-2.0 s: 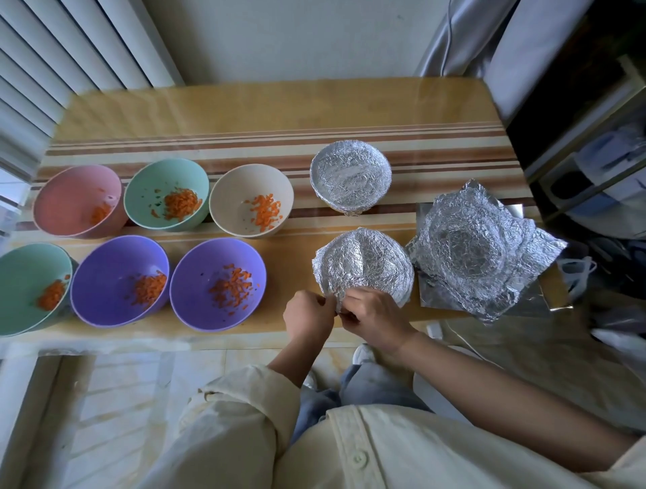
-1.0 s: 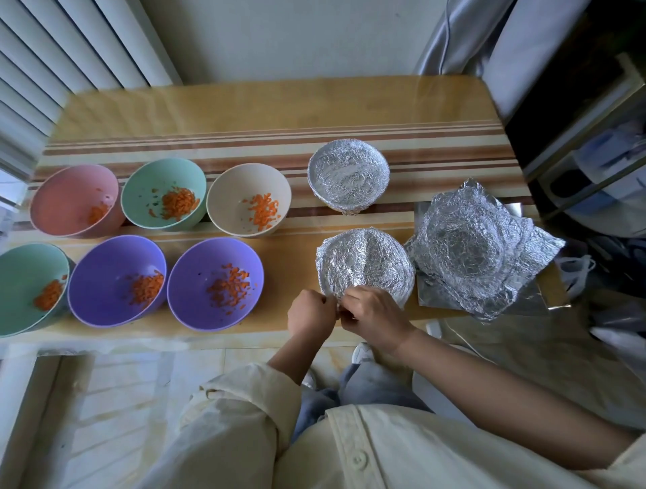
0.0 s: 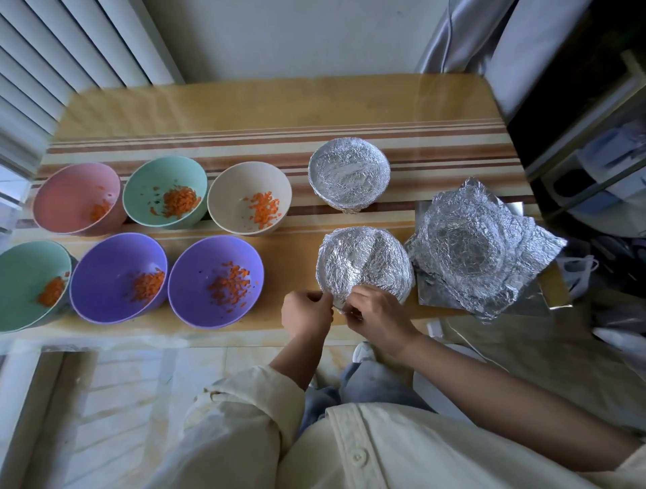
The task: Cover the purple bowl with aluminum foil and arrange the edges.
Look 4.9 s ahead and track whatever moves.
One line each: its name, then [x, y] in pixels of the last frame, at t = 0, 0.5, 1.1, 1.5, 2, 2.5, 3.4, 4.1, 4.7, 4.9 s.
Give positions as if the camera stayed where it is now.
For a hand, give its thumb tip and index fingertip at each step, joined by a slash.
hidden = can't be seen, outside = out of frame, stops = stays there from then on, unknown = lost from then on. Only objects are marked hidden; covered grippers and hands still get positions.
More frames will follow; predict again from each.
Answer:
left hand: [329, 296]/[334, 312] [321, 288]/[327, 305] [335, 286]/[334, 309] [339, 291]/[338, 314] [337, 276]/[329, 307] [333, 291]/[336, 309] [334, 297]/[341, 314] [327, 289]/[330, 306] [335, 294]/[340, 316] [336, 290]/[337, 316]

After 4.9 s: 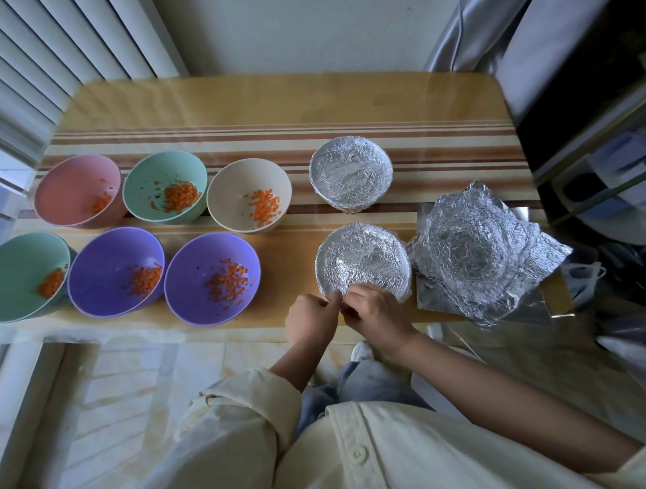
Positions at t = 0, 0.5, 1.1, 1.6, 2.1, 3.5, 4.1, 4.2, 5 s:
left hand: [332, 291]/[332, 317] [320, 289]/[328, 305] [333, 290]/[334, 306] [327, 294]/[332, 306] [335, 291]/[338, 314] [322, 271]/[323, 291] [331, 272]/[325, 287] [335, 279]/[334, 299] [325, 280]/[330, 295]

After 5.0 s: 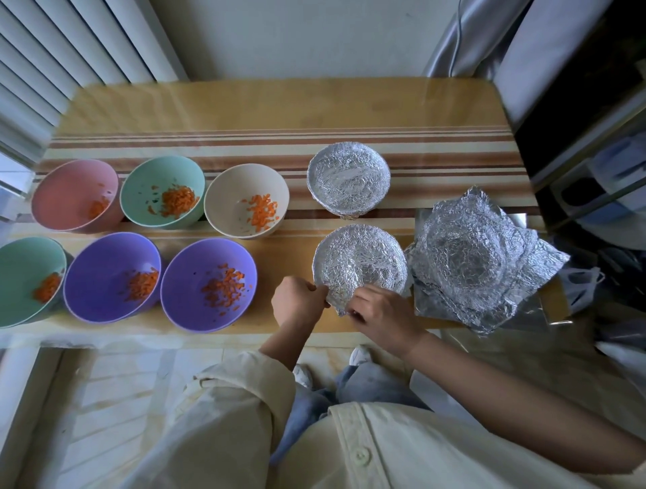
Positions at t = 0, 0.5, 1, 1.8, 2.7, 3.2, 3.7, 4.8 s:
left hand: [321, 287]/[327, 302] [334, 296]/[338, 317] [322, 298]/[325, 313] [334, 300]/[341, 312] [339, 294]/[339, 312] [338, 302]/[342, 315] [322, 294]/[322, 307] [326, 300]/[331, 316]

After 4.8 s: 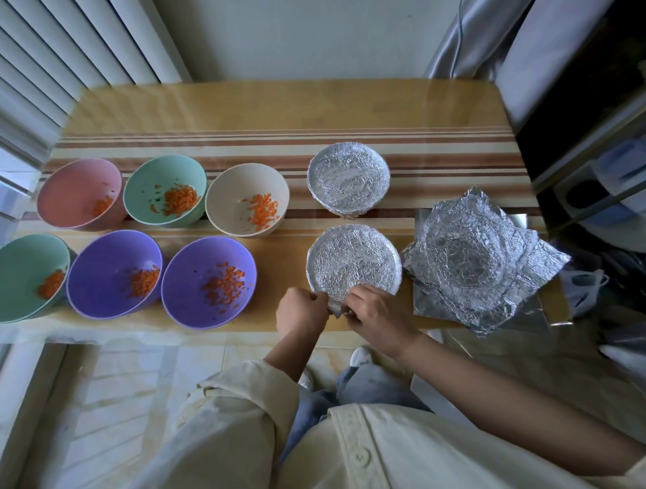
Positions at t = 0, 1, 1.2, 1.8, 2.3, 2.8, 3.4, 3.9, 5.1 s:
left hand: [324, 298]/[329, 314] [320, 295]/[324, 306] [324, 285]/[327, 309] [330, 297]/[336, 310] [333, 286]/[332, 313] [328, 300]/[335, 310] [338, 298]/[341, 313] [326, 304]/[333, 311] [313, 267]/[291, 279]
right hand: [352, 318]/[351, 314] [351, 319]/[352, 312] [348, 313]/[348, 310] [340, 316]/[344, 308] [348, 309]/[352, 310] [340, 307]/[346, 308] [348, 310]/[351, 309] [345, 328]/[345, 310] [376, 247]/[378, 229]

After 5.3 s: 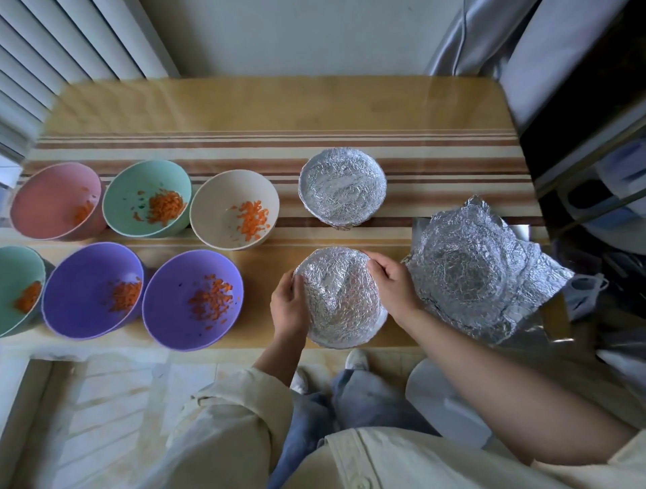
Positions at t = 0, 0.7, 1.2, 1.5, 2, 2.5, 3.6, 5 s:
foil-covered bowl: [340, 296] [349, 318] [350, 321] [342, 312] [328, 302] [310, 291] [314, 292] [321, 290]
left hand: [300, 273]/[308, 279] [317, 274]/[323, 281] [319, 275]/[323, 285] [301, 277]/[300, 297] [278, 274]/[284, 292] [257, 276]/[268, 290] [261, 274]/[275, 285] [267, 286]/[277, 287]
right hand: [370, 262]/[363, 251] [347, 262]/[337, 258] [345, 269]/[343, 267] [346, 264]/[346, 244] [353, 261]/[359, 248] [353, 264]/[360, 256] [356, 275]/[358, 263] [375, 273]/[365, 285]

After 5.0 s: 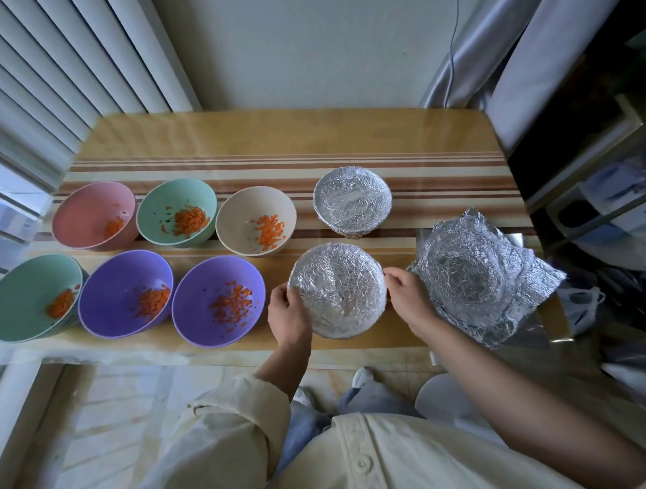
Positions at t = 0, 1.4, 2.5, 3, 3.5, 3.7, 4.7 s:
foil-covered bowl: [337, 289] [340, 280] [329, 272] [346, 292] [344, 295] [341, 301] [353, 275]
left hand: [288, 286]/[296, 288] [301, 273]/[310, 262] [287, 273]/[292, 259] [305, 278]/[318, 271] [302, 281]/[314, 273] [302, 284]/[316, 279] [287, 297]/[298, 313]
right hand: [386, 274]/[377, 285] [386, 266]/[393, 289] [372, 284]/[374, 282] [381, 262]/[393, 286] [383, 270]/[387, 289] [381, 281]/[387, 299] [391, 253]/[388, 244]

